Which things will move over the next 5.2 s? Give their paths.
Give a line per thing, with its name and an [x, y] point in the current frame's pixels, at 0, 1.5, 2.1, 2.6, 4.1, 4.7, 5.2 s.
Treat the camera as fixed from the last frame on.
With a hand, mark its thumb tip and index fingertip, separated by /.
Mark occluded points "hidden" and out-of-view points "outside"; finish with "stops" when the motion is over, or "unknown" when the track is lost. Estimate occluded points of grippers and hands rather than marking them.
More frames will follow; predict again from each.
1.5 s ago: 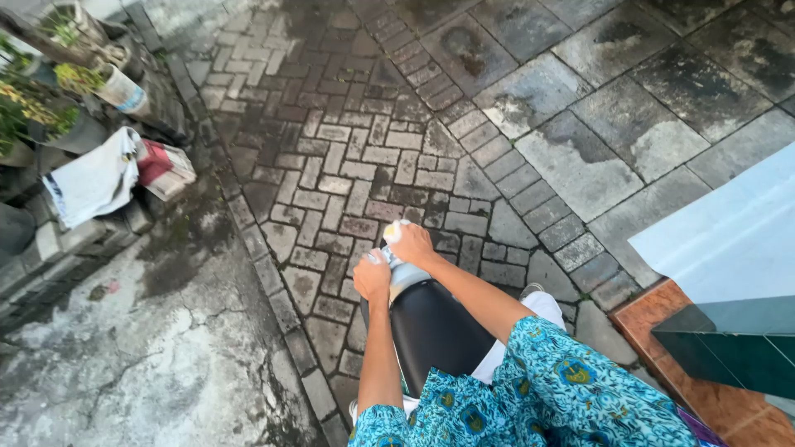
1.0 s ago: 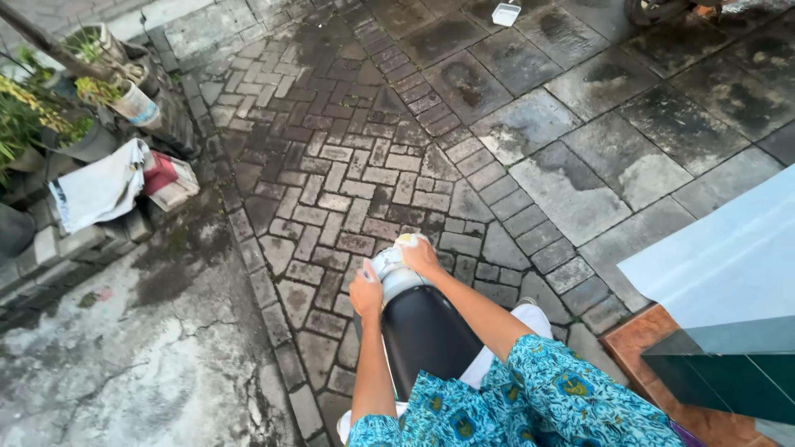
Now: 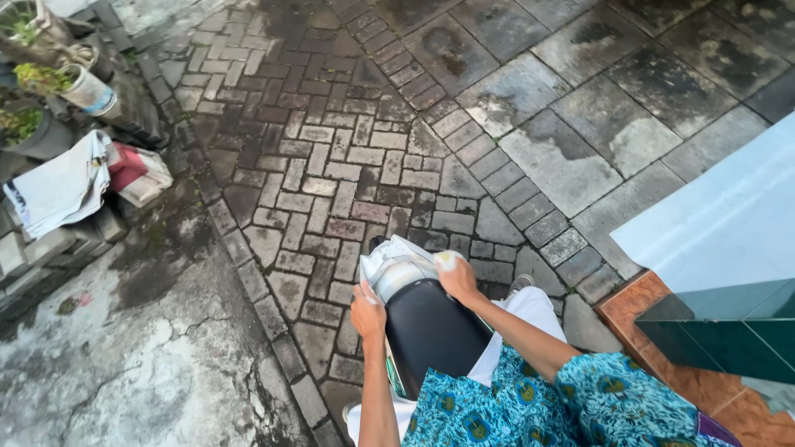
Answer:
soapy yellow sponge: [445, 260] [406, 245] [417, 252] [429, 252] [396, 243] [401, 248] [422, 253]
left hand: [367, 283]/[367, 291] [370, 262]/[369, 271] [369, 261]/[368, 272] [366, 277]/[368, 285] [364, 257]/[368, 267] [365, 264]/[368, 272] [364, 280]/[362, 271]
right hand: [436, 260]/[441, 262] [397, 243]/[404, 242] [410, 250]/[419, 250] [422, 255]/[422, 251] [391, 239]/[396, 240] [395, 245]/[400, 242] [410, 249]/[418, 251]

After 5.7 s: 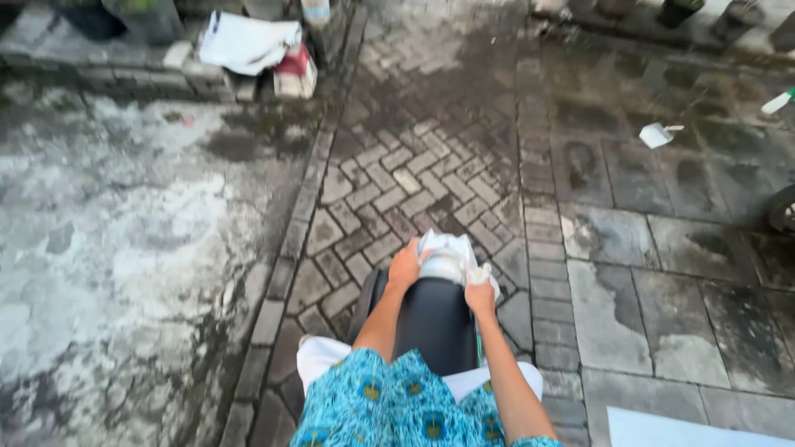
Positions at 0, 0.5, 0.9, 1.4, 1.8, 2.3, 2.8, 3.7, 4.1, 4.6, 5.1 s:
soapy yellow sponge: [478, 274] [470, 270] [471, 265] [473, 259] [475, 271] [476, 270] [474, 266] [461, 243] stops
left hand: [433, 249]/[420, 243] [430, 256]/[411, 254] [428, 254]/[410, 253] [425, 249]/[408, 245] [422, 248]/[407, 254] [420, 247]/[405, 255] [416, 248]/[399, 260] [421, 238]/[406, 247] [420, 238]/[408, 252] stops
right hand: [470, 271]/[489, 266] [462, 268]/[469, 262] [463, 268]/[470, 272] [467, 257]/[468, 256] [468, 263]/[461, 269] [469, 260]/[464, 270] [472, 257]/[474, 261] [458, 237]/[460, 239] [463, 245]/[461, 244] [461, 244]/[459, 244] [456, 248]/[458, 249]

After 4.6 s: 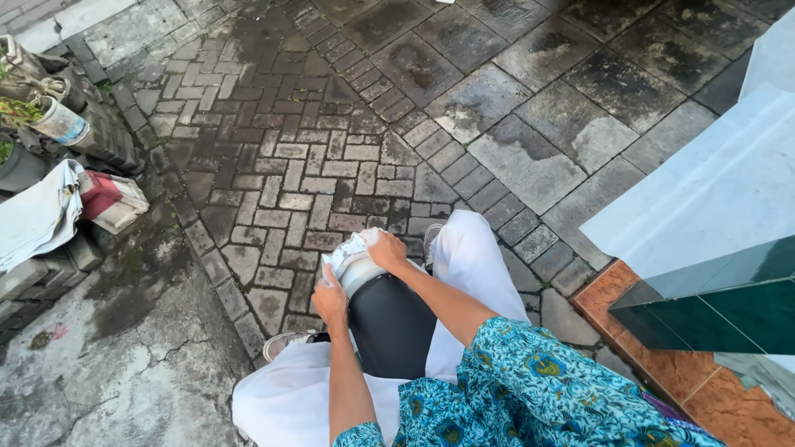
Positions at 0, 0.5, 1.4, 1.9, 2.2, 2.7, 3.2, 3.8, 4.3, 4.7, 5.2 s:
soapy yellow sponge: [369, 236] [369, 237] [373, 241] [402, 251] [391, 244] [325, 242] [313, 242] [301, 260] [313, 254] [318, 249] [318, 262]
left hand: [328, 265]/[332, 283] [326, 266]/[332, 285] [328, 273]/[332, 288] [316, 292]/[328, 304] [312, 265]/[317, 267] [317, 263]/[325, 267] [309, 273]/[305, 260] [281, 259]/[298, 241] [325, 246]/[301, 246] [323, 240]/[316, 246] [326, 253]/[315, 254]
right hand: [364, 236]/[365, 235] [365, 241]/[369, 238] [365, 243]/[370, 239] [397, 250]/[397, 243] [380, 246]/[383, 242] [318, 252]/[320, 247] [308, 245]/[305, 236] [303, 227]/[307, 265] [336, 237]/[335, 232] [359, 244]/[350, 233] [357, 240]/[355, 235]

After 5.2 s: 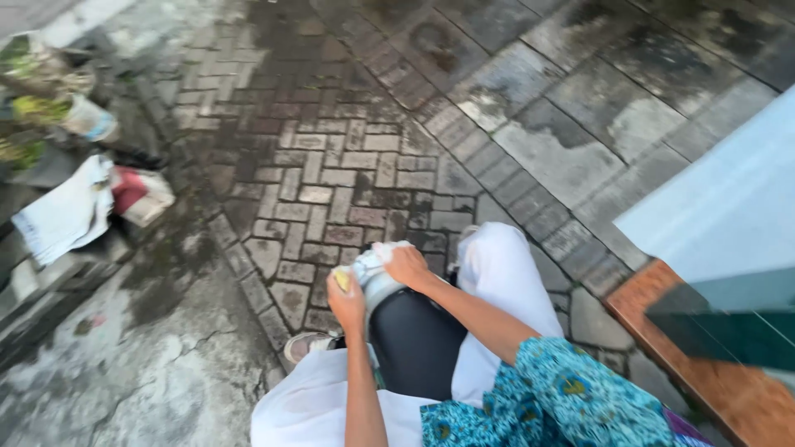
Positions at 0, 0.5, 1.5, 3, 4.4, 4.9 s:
soapy yellow sponge: [342, 278] [344, 265] [361, 243] [376, 247] [407, 241] [402, 252]
left hand: [350, 270]/[338, 269] [360, 264]/[344, 253] [342, 263]/[358, 272] [345, 276]/[360, 286] [346, 292]/[347, 294] [345, 297]/[342, 302]
right hand: [381, 253]/[379, 247] [373, 260]/[369, 232] [344, 292]/[341, 248] [369, 257]/[374, 253] [399, 238]/[407, 241] [391, 251]/[395, 248]

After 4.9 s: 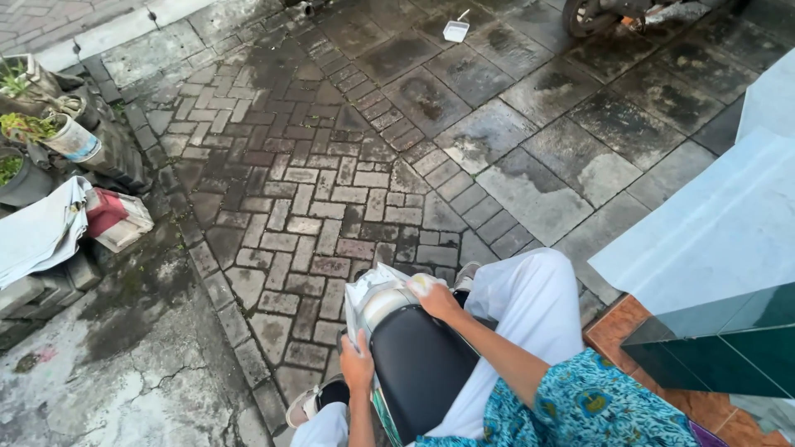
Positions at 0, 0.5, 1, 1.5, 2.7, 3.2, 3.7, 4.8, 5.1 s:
soapy yellow sponge: [420, 286] [420, 285] [393, 283] [403, 281] [446, 299] [388, 273] [371, 298] [400, 291] [399, 294]
left hand: [361, 331]/[356, 338] [352, 330]/[348, 334] [374, 316]/[365, 327] [375, 309]/[373, 320] [376, 328]/[365, 329] [382, 332]/[375, 338] [367, 337]/[372, 342] [405, 281]/[389, 285] [401, 285]/[391, 291]
right hand: [411, 284]/[412, 282] [411, 293]/[413, 280] [384, 299]/[390, 271] [393, 281]/[401, 278] [434, 301]/[437, 287] [373, 284]/[373, 270] [368, 309]/[365, 301] [424, 296]/[421, 296] [425, 294]/[425, 299]

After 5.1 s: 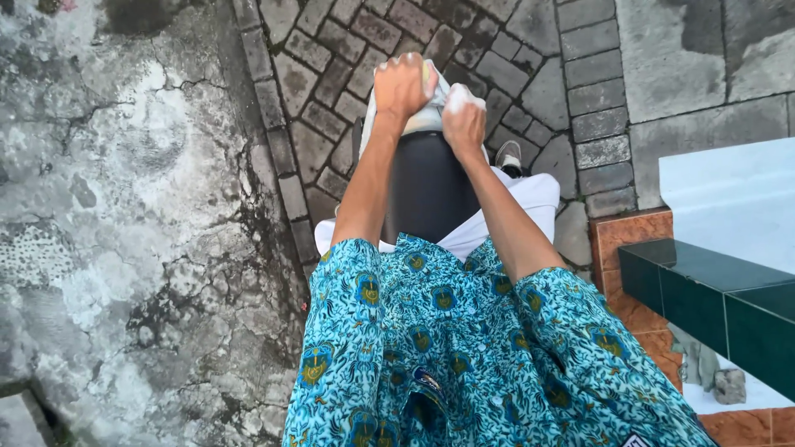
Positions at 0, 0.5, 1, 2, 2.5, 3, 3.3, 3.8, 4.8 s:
soapy yellow sponge: [424, 75] [378, 52] [374, 63] [427, 74] [427, 79] [451, 91] [459, 118] [476, 123] [450, 70]
left hand: [430, 64]/[415, 66] [386, 33]/[374, 48] [389, 47]/[383, 67] [393, 65]/[395, 58] [398, 67]/[394, 75] [406, 60]/[395, 70] [396, 71]/[389, 79] [378, 70]/[377, 84] [396, 69]/[386, 86]
right hand: [455, 90]/[452, 96] [460, 94]/[455, 100] [463, 90]/[459, 97] [413, 81]/[427, 38] [418, 45]/[428, 58] [450, 85]/[456, 86] [458, 105]/[460, 105] [457, 121]/[475, 105] [438, 54]/[447, 61]

